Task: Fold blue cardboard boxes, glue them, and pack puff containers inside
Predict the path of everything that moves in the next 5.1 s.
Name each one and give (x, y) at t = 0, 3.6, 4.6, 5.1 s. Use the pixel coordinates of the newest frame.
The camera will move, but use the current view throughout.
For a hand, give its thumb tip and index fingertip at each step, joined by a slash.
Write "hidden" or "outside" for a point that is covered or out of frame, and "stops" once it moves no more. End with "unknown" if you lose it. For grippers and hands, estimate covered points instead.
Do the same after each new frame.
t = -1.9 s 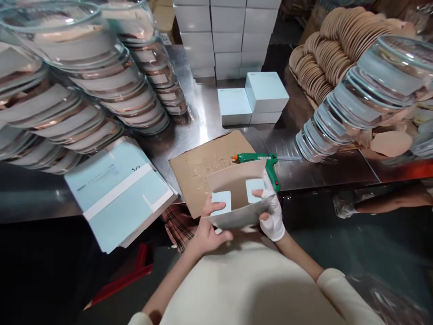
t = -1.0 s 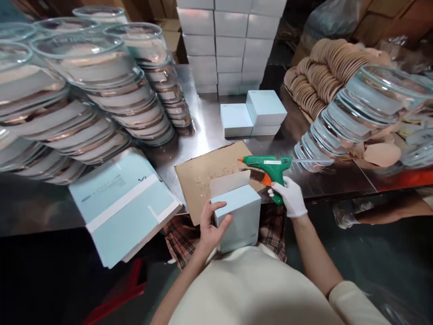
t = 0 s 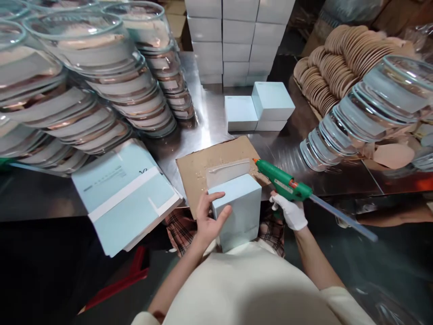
green hot glue gun: (282, 182) (273, 168) (295, 161) (263, 202)
light blue cardboard box: (236, 208) (231, 180) (234, 199) (245, 203)
clear round puff container: (405, 83) (236, 178) hidden hidden
left hand: (229, 205)/(224, 197) (218, 210)/(216, 188) (223, 199)/(215, 190) (242, 200)/(236, 192)
right hand: (269, 193)/(271, 198) (270, 193)/(260, 169) (281, 184)/(287, 181) (256, 214)/(261, 214)

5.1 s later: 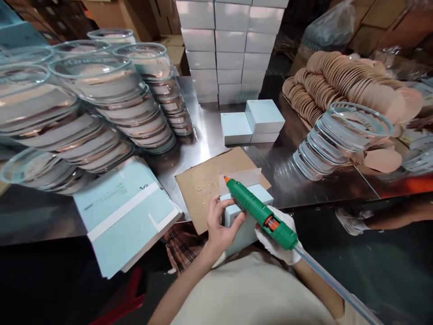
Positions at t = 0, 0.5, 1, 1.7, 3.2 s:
green hot glue gun: (261, 213) (290, 193) (272, 182) stops
light blue cardboard box: (244, 215) (239, 215) (245, 223) (238, 223) (215, 127)
left hand: (241, 212)/(234, 204) (232, 209)/(226, 202) (232, 212)/(226, 205) (223, 206)/(222, 203) (210, 127)/(206, 128)
right hand: (255, 225)/(259, 225) (275, 201)/(276, 205) (267, 188)/(266, 185) (251, 215)/(240, 202) (262, 131)/(265, 120)

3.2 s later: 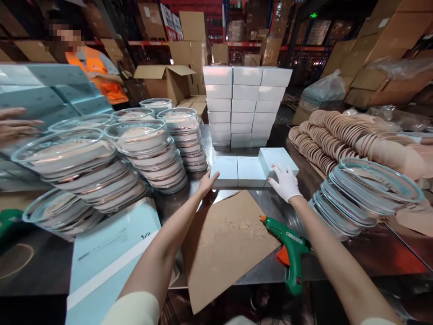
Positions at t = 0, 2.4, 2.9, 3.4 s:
stack of flat blue box blanks: (115, 262) (124, 270) (122, 270) (127, 258)
left hand: (219, 171)/(215, 170) (104, 261)/(90, 267) (97, 266)/(82, 281) (106, 252)/(89, 253)
right hand: (270, 177)/(272, 167) (268, 166)/(285, 152) (265, 180)/(273, 166) (268, 246)/(264, 228)

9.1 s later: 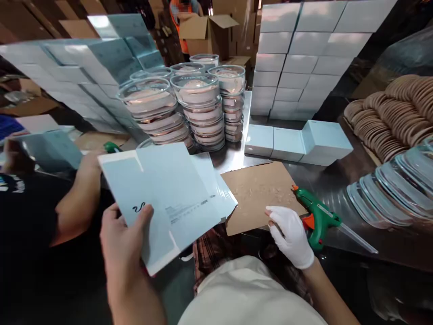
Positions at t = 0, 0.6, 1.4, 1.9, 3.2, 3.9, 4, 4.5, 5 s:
green hot glue gun: (317, 212) (317, 212) (317, 212) (317, 212) hidden (318, 214) (317, 213) (342, 216) (342, 216)
light blue cardboard box: (162, 200) (259, 234) (290, 252) (275, 247) (275, 243) (269, 241) (269, 243) (272, 251) (259, 227)
stack of flat blue box blanks: (177, 200) (198, 203) stops
left hand: (157, 201)/(141, 199) (238, 244)/(242, 230) (258, 264)/(258, 232) unknown
right hand: (273, 220)/(267, 210) (290, 238)/(285, 236) (314, 276)/(333, 246) (297, 244)/(306, 233) unknown

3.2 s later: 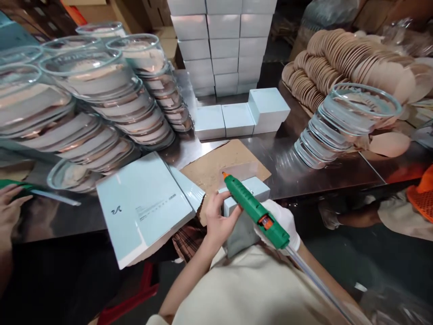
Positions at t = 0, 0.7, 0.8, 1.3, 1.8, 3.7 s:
light blue cardboard box: (242, 212) (236, 213) (236, 214) (240, 220) (222, 205) (227, 174)
clear round puff container: (363, 105) (363, 105) (363, 105) (363, 105) (363, 105) (230, 180)
left hand: (240, 201)/(235, 195) (227, 202)/(223, 197) (226, 202)/(223, 197) (222, 204)/(208, 187) (181, 202)/(191, 195) (220, 209)/(204, 182)

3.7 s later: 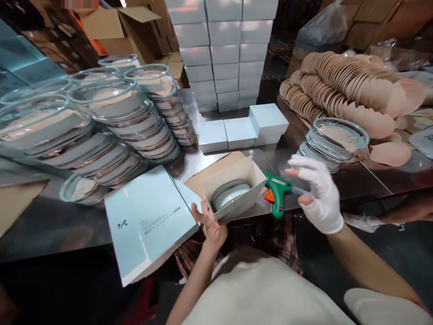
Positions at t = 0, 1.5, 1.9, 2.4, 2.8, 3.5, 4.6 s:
green hot glue gun: (277, 190) (277, 224) (277, 208) (272, 186) (281, 186) stops
light blue cardboard box: (229, 188) (248, 225) (243, 223) (243, 223) (243, 228) (221, 212) (242, 124)
left hand: (222, 223)/(206, 196) (244, 216)/(239, 210) (237, 220)/(232, 214) (234, 222)/(228, 215) (225, 218)/(203, 201) (188, 195)/(187, 196) unknown
right hand: (291, 199)/(279, 176) (270, 231)/(273, 231) (272, 220)/(279, 222) (275, 184)/(276, 188) (275, 221)/(252, 202) (242, 241)/(245, 236) (244, 185)/(237, 171)

